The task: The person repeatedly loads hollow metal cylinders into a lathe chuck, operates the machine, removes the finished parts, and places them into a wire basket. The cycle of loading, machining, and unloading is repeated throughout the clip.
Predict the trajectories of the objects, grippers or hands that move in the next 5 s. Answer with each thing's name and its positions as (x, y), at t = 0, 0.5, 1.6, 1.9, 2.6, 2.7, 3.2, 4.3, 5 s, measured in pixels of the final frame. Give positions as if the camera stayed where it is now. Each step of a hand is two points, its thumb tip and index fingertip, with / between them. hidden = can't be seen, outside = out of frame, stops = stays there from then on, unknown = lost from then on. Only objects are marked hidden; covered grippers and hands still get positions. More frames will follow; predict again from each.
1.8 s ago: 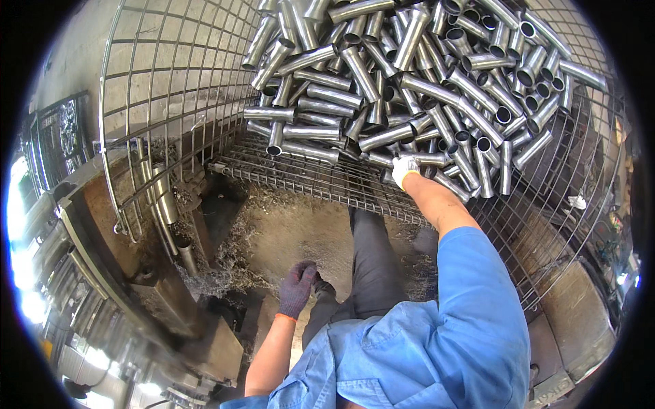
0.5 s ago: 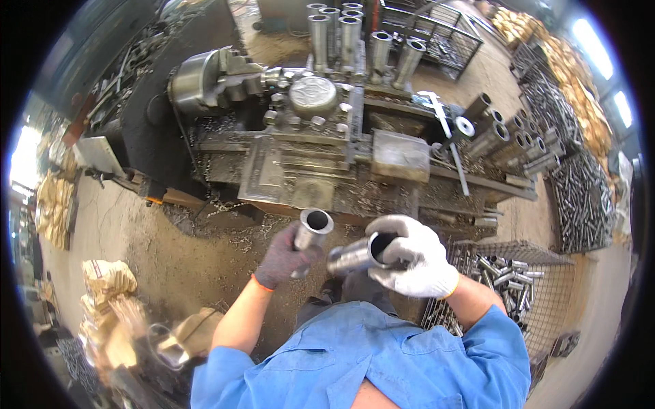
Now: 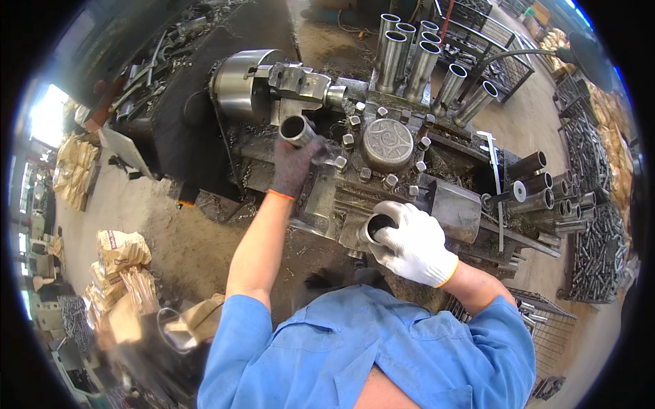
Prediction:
hollow steel tube: (301, 136) (328, 177) (316, 177) (316, 177) (316, 177) (316, 177) (316, 177) (244, 184) (359, 85)
hollow steel tube: (335, 96) (335, 96) (345, 101) (348, 103) (268, 201) (283, 213) (375, 271) (456, 191) (456, 191)
curved metal half sleeve: hidden hidden hidden hidden (290, 214) (300, 225) (298, 212) (290, 181) (370, 86)
curved metal half sleeve: hidden hidden hidden hidden hidden hidden (272, 225) (243, 197) hidden
left hand: (325, 147)/(314, 131) (340, 196)/(336, 164) (266, 100)/(244, 73) (265, 101)/(244, 73) (272, 189)/(284, 182) (284, 196)/(293, 193) (282, 214)/(288, 196) (227, 156)/(264, 163) (269, 82)/(274, 48)
right hand: (378, 248)/(381, 237) (362, 113)/(371, 102) (356, 118)/(353, 108) (366, 122)/(368, 109) (289, 243)/(312, 211) (294, 252)/(319, 237) (355, 280)/(371, 246) (286, 199)/(300, 186) (387, 89)/(384, 73)

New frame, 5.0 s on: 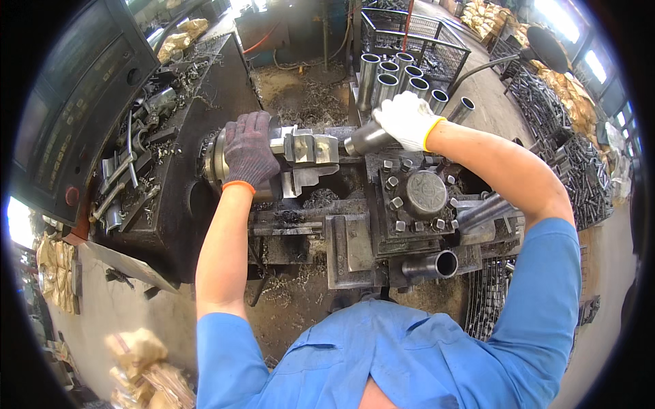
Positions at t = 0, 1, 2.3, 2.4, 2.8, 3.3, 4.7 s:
hollow steel tube: (368, 138) (334, 147) (348, 151) (348, 151) (348, 151) hidden hidden
hollow steel tube: (485, 211) (485, 211) (485, 211) (485, 211) (472, 219) outside outside
left hand: (268, 153)/(264, 114) (201, 307)/(213, 308) (311, 300)/(301, 286) (337, 324)/(329, 314) (330, 384)/(321, 379) outside unknown
right hand: (392, 134)/(384, 119) (342, 167)/(334, 141) (497, 242)/(512, 217) (487, 221)/(506, 193) (440, 224)/(466, 189) outside outside

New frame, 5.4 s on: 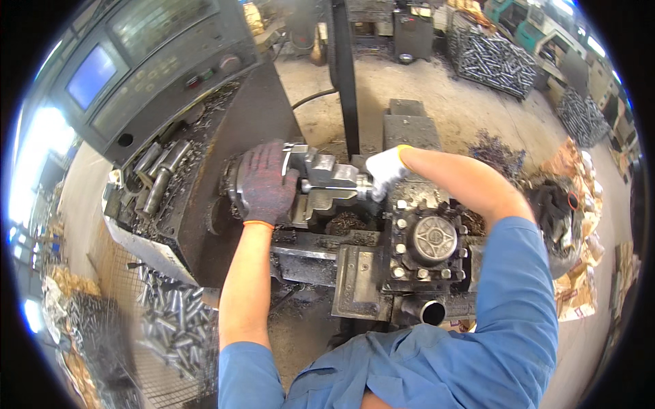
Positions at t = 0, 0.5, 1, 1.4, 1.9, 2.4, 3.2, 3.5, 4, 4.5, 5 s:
hollow steel tube: (424, 310) (424, 310) (424, 310) (424, 310) (424, 310) (424, 310) (307, 300) (304, 271) (380, 173) (364, 182) (364, 180)
hollow steel tube: (363, 186) (389, 180) (337, 300) (346, 292) (450, 351) hidden hidden hidden hidden hidden hidden
curved metal half sleeve: hidden hidden (345, 299) (358, 295) (360, 289) (358, 290) (360, 279) (327, 260) hidden hidden hidden
curved metal half sleeve: hidden hidden hidden (339, 298) (329, 297) (306, 302) (299, 294) (304, 269) hidden hidden hidden
left hand: (292, 172)/(277, 142) (301, 168)/(285, 140) (336, 297)/(351, 268) (336, 288)/(340, 281) (325, 287)/(329, 278) (297, 277)/(329, 281) (283, 262)/(309, 265) (275, 246)/(303, 231) (270, 285)/(278, 271) (220, 315)/(231, 311) (217, 305)/(224, 306)
right hand: (381, 203)/(381, 189) (412, 192)/(410, 167) (344, 316)/(338, 305) (346, 317)/(344, 320) (453, 378)/(456, 371) (453, 322)/(465, 300) (354, 292)/(363, 281) (319, 287)/(340, 256) (408, 172)/(398, 154) (377, 203)/(377, 179) (370, 188)/(362, 156)

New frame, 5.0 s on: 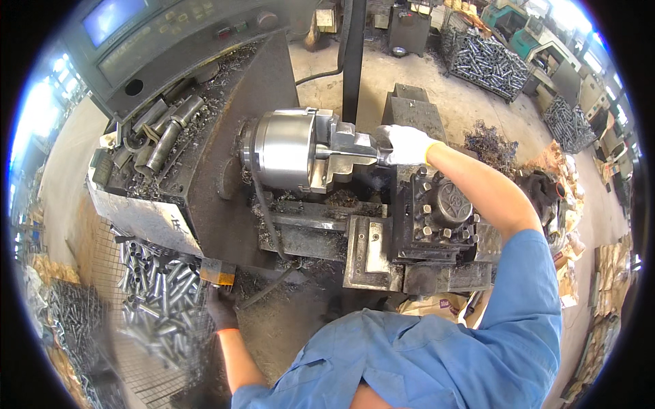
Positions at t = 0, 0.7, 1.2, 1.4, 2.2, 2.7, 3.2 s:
left hand: (211, 285)/(218, 285) (240, 64)/(213, 33) (316, 325)/(306, 322) outside outside outside outside
right hand: (383, 160)/(375, 130) (409, 287)/(404, 266) (356, 316)/(345, 304) (311, 348)/(301, 341) outside unknown

